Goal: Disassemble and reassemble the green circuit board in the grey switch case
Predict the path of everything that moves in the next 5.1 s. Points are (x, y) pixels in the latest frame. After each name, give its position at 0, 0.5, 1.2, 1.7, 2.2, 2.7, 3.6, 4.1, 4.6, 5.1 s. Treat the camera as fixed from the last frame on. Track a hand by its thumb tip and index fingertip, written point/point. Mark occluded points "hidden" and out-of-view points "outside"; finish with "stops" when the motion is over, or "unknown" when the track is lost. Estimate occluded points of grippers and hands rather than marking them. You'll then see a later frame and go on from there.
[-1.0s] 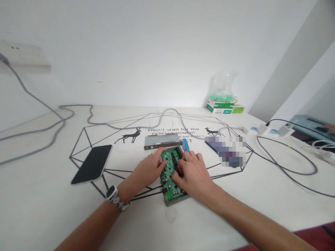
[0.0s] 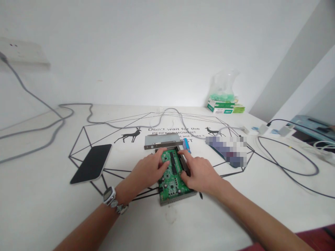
blue-handled screwdriver: (187, 147) (187, 147) (189, 153) (193, 147) (197, 146) (199, 145) (204, 144) stops
left hand: (167, 162)/(167, 152) (167, 162)/(166, 153) (157, 151)/(157, 153) (152, 153)/(153, 153) (152, 152)/(152, 154) (162, 149)/(160, 152) (163, 145)/(158, 163) (163, 148)/(159, 164) (164, 150)/(159, 161) (163, 151)/(158, 161)
right hand: (185, 172)/(180, 155) (187, 182)/(178, 157) (189, 162)/(192, 164) (193, 149)/(198, 157) (186, 150)/(188, 153) (185, 148)/(186, 151) (193, 144)/(192, 147) (191, 146)/(190, 149) (190, 148)/(187, 149) (189, 149)/(187, 149)

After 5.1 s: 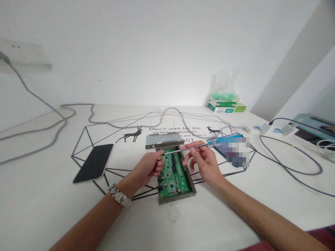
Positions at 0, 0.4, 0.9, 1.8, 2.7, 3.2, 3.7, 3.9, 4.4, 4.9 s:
blue-handled screwdriver: (205, 144) (206, 144) (204, 143) (170, 105) (162, 118) stops
left hand: (164, 151)/(160, 160) (161, 147)/(161, 155) (163, 156)/(162, 158) (162, 145)/(159, 148) (165, 144)/(165, 146) (164, 145)/(163, 146) (163, 145)/(163, 146) (162, 146)/(163, 147) (164, 146)/(164, 146) (165, 142)/(161, 144)
right hand: (190, 148)/(188, 149) (191, 146)/(189, 147) (191, 145)/(189, 147) (161, 119)/(160, 121) (157, 130)/(160, 134) (158, 130)/(161, 135) (157, 130)/(160, 135) (159, 131)/(157, 130) (159, 130)/(159, 132) (157, 130)/(163, 133)

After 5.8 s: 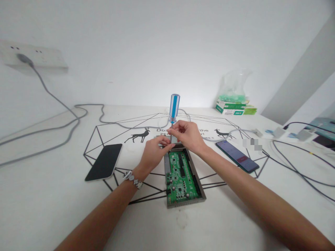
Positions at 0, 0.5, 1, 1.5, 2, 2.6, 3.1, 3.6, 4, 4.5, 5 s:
right hand: (168, 131)/(171, 133) (170, 132)/(166, 131) (166, 132)/(171, 135) (170, 132)/(168, 132) (167, 131)/(174, 133) (169, 132)/(168, 133) (169, 128)/(170, 125) (170, 126)/(175, 125) (171, 125)/(179, 127) (168, 125)/(171, 124) (168, 124)/(173, 124)

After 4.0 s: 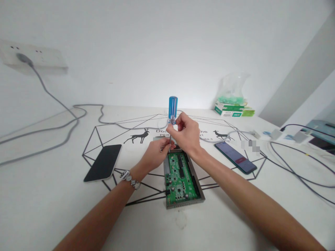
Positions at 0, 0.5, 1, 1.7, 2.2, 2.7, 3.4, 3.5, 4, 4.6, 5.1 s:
blue-handled screwdriver: (172, 122) (170, 122) (170, 122) (171, 119) (180, 118) (199, 138) (201, 142) (202, 142) (208, 141) stops
left hand: (172, 146)/(175, 146) (171, 145)/(174, 146) (172, 145)/(175, 146) (172, 144)/(172, 144) (165, 146)/(163, 148) (161, 153)/(159, 155) (170, 150)/(164, 156) (171, 149)/(165, 157) (174, 148)/(164, 162) (170, 147)/(164, 158) (171, 149)/(164, 158)
right hand: (170, 126)/(179, 128) (167, 126)/(171, 125) (167, 125)/(173, 125) (167, 128)/(169, 131) (175, 126)/(176, 127) (191, 142)/(197, 141) (189, 143)/(194, 146) (190, 142)/(194, 145) (192, 143)/(198, 142) stops

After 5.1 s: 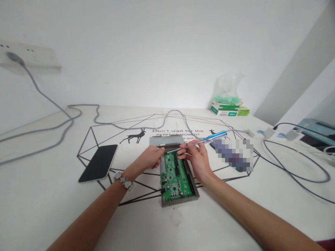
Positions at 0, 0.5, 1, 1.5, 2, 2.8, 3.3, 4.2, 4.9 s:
blue-handled screwdriver: (203, 141) (204, 141) (204, 141) (207, 140) (205, 125) (187, 122) (185, 123) (178, 122) (178, 121)
left hand: (167, 149)/(160, 158) (167, 149)/(160, 157) (167, 150)/(160, 155) (168, 147)/(161, 155) (170, 145)/(168, 154) (175, 148)/(177, 150) (172, 149)/(174, 151) (175, 143)/(176, 146) (178, 145)/(177, 147)
right hand: (187, 141)/(192, 144) (188, 142)/(192, 144) (184, 145)/(192, 145) (184, 143)/(190, 144) (187, 135)/(187, 137) (179, 136)/(180, 138) (176, 137)/(178, 139) (175, 136)/(175, 139) (172, 135)/(177, 138)

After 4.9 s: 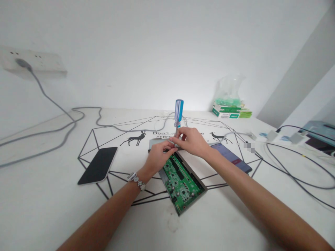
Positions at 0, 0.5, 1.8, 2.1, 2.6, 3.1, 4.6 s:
right hand: (171, 138)/(177, 141) (175, 136)/(175, 140) (172, 137)/(177, 137) (176, 134)/(172, 135) (174, 135)/(178, 136) (175, 134)/(172, 136) (176, 129)/(176, 129)

